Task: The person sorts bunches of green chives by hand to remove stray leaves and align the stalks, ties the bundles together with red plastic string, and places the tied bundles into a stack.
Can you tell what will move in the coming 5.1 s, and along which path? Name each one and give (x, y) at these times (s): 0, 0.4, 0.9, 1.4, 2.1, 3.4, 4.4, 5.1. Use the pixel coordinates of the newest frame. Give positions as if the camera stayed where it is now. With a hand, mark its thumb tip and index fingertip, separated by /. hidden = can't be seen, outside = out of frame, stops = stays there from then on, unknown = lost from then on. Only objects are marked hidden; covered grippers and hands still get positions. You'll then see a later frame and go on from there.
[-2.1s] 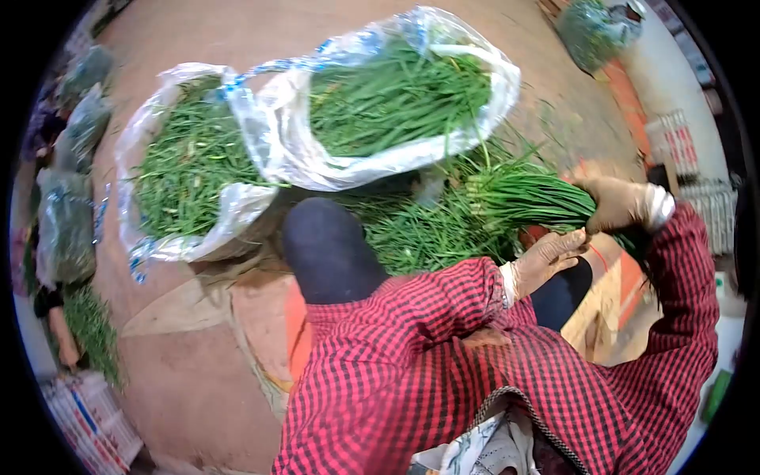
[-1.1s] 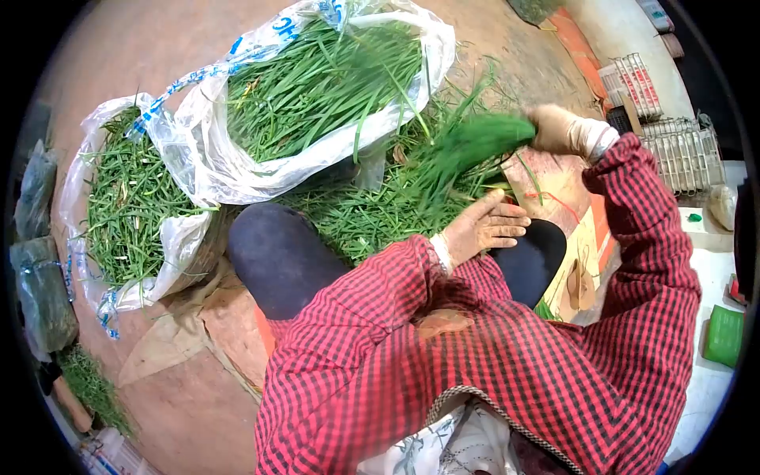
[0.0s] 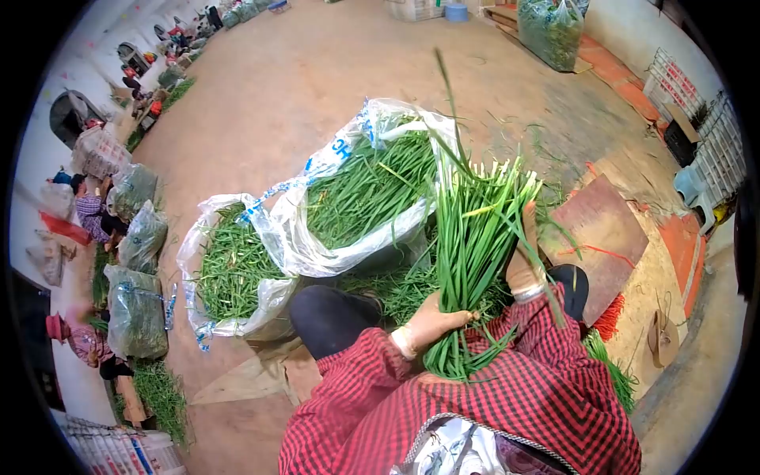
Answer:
bunch of green chives: (473, 243) (425, 268) (389, 295) (391, 285) (374, 295) (414, 306) (399, 325) (406, 330)
left hand: (472, 315)/(477, 300) (404, 348)/(401, 302) (380, 371)/(391, 339) (398, 347)/(397, 318) (375, 357)/(367, 326) (382, 365)/(380, 321) (345, 362)/(367, 324) (346, 356)/(370, 331)
right hand: (530, 206)/(493, 205) (484, 204)/(476, 198) (527, 172)/(524, 185) (441, 275)/(411, 280) (492, 233)/(493, 230) (452, 260)/(445, 249) (481, 243)/(481, 240) (487, 270)/(491, 255)

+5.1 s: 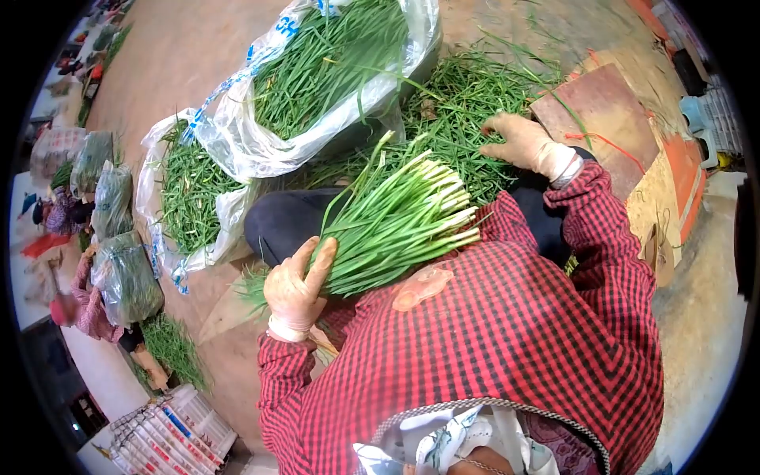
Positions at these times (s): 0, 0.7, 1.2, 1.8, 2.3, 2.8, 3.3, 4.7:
bunch of green chives: (382, 232) (399, 238) (365, 202) (370, 199) (382, 199) (381, 210) (361, 191) (397, 223)
left hand: (314, 273)/(335, 241) (336, 277)/(346, 238) (331, 257)/(318, 215) (337, 255)/(328, 210) (348, 250)/(337, 207) (335, 257)/(330, 215) (352, 266)/(344, 230) (360, 295)/(357, 250)
right hand: (481, 148)/(486, 130) (470, 155)/(469, 150) (442, 116)/(440, 105) (404, 153)/(418, 126) (410, 165)/(422, 141) (432, 153)/(432, 150) (448, 109)/(441, 86) (462, 151)/(453, 146)

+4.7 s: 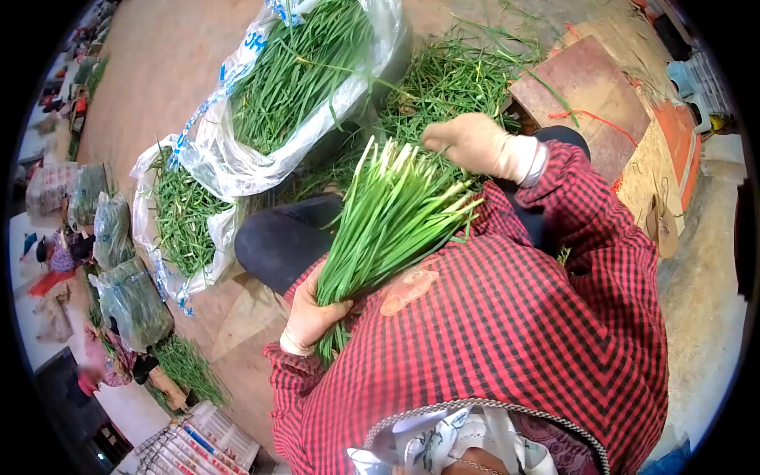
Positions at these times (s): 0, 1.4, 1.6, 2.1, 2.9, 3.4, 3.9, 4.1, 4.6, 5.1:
bunch of green chives: (380, 228) (358, 213) (329, 203) (347, 204) (353, 209) (334, 196) (332, 200) (326, 200) (364, 144) (413, 110)
left hand: (350, 304)/(343, 259) (340, 291)/(337, 259) (319, 271)/(345, 260) (341, 269)/(365, 261) (355, 278)/(361, 252) (313, 278)/(349, 278) (314, 283)/(351, 282) (310, 284)/(340, 286) (373, 239)/(387, 211) (274, 160)/(316, 99)
right hand: (438, 148)/(428, 143) (482, 68)/(484, 66) (468, 96)/(459, 50) (378, 115)/(374, 123) (386, 124)/(368, 53) (437, 45)/(438, 35) (370, 138)/(365, 125) (436, 61)/(440, 56) (398, 173)/(348, 173) (424, 157)/(396, 120)

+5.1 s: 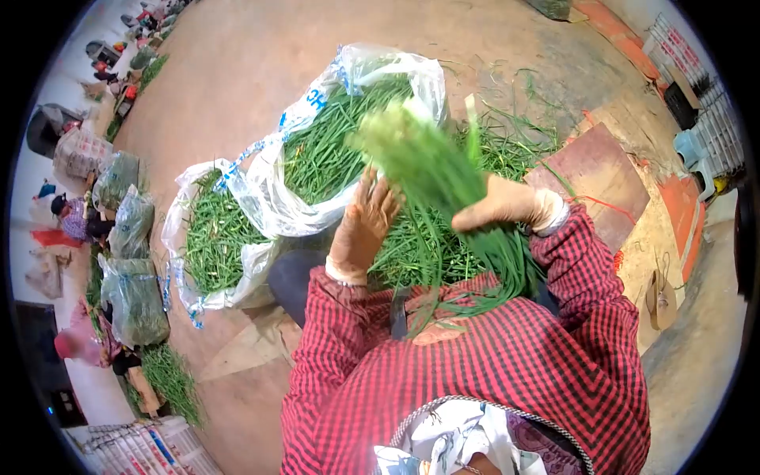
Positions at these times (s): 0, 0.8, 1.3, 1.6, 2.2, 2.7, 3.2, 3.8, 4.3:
bunch of green chives: (451, 190) (425, 262) (430, 262) (427, 259) (444, 256) (403, 219) (336, 186) (397, 219) (445, 196)
left hand: (345, 207)/(376, 167) (400, 225)/(402, 182) (415, 232)/(396, 174) (382, 219)/(392, 183) (412, 214)/(415, 181) (359, 145)/(352, 123) (234, 131)/(222, 99) (378, 149)/(375, 119) (460, 129)/(407, 73)
right hand: (456, 225)/(436, 196) (425, 237)/(437, 228) (394, 219)/(395, 208) (400, 218)/(399, 216) (493, 87)/(494, 71) (392, 238)/(362, 184) (503, 160)/(497, 155) (453, 156)/(444, 141) (424, 219)/(424, 134)

